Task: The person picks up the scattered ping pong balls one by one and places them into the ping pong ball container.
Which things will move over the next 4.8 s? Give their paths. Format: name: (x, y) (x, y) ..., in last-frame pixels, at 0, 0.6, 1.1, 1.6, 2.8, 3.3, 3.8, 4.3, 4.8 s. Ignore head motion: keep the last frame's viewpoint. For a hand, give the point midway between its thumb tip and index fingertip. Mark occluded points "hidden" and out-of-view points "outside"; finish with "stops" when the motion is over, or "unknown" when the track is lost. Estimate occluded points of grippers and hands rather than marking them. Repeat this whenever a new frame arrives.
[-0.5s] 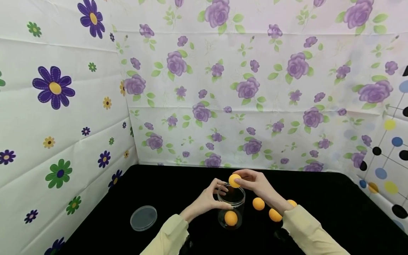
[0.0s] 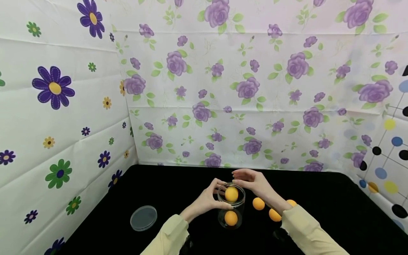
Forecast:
orange ping pong ball: (231, 194) (233, 207) stops
right hand: (231, 174) (236, 174) (245, 173) (252, 175) (277, 181) (283, 184) (286, 187) (287, 191) (287, 195)

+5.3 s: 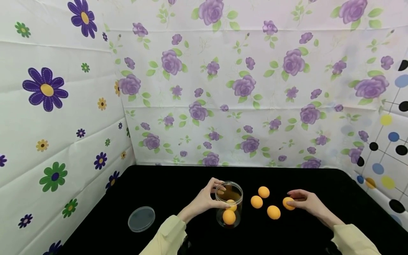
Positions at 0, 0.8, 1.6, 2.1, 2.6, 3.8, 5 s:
orange ping pong ball: (289, 203) (289, 203) (287, 201) (285, 199) (282, 198) (278, 193) (270, 189)
right hand: (284, 195) (282, 198) (280, 196) (279, 192) (277, 192) (273, 188) (264, 185)

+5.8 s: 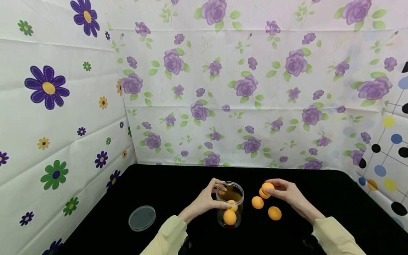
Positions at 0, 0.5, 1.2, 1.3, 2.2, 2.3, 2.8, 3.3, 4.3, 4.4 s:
orange ping pong ball: (268, 189) (266, 188) (262, 186) (262, 186) (259, 183) (258, 183) (255, 180) (248, 178) (239, 179) (238, 179)
right hand: (263, 184) (260, 183) (258, 182) (257, 182) (254, 178) (254, 178) (250, 175) (244, 174) (235, 173) (234, 173)

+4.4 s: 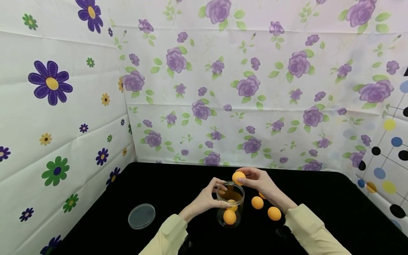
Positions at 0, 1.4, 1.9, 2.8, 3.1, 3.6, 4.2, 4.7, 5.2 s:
orange ping pong ball: (238, 178) (231, 181) (229, 182) (224, 203) stops
right hand: (235, 173) (228, 176) (226, 176) (228, 176) (233, 175) (242, 175) (251, 179) (256, 183) (260, 186)

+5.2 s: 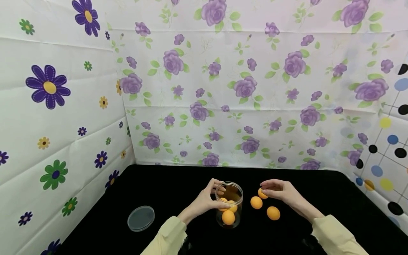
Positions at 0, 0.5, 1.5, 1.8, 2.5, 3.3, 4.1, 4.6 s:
right hand: (259, 186) (262, 187) (269, 194) (269, 196) (272, 200) (271, 205) (269, 208) (268, 209)

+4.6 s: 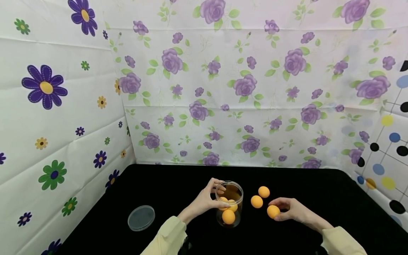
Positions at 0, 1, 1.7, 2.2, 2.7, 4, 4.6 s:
orange ping pong ball: (273, 211) (273, 207) (273, 205) (271, 203) (270, 200) (268, 194) (265, 191)
right hand: (268, 208) (269, 204) (268, 202) (267, 199) (265, 197) (263, 191) (260, 188)

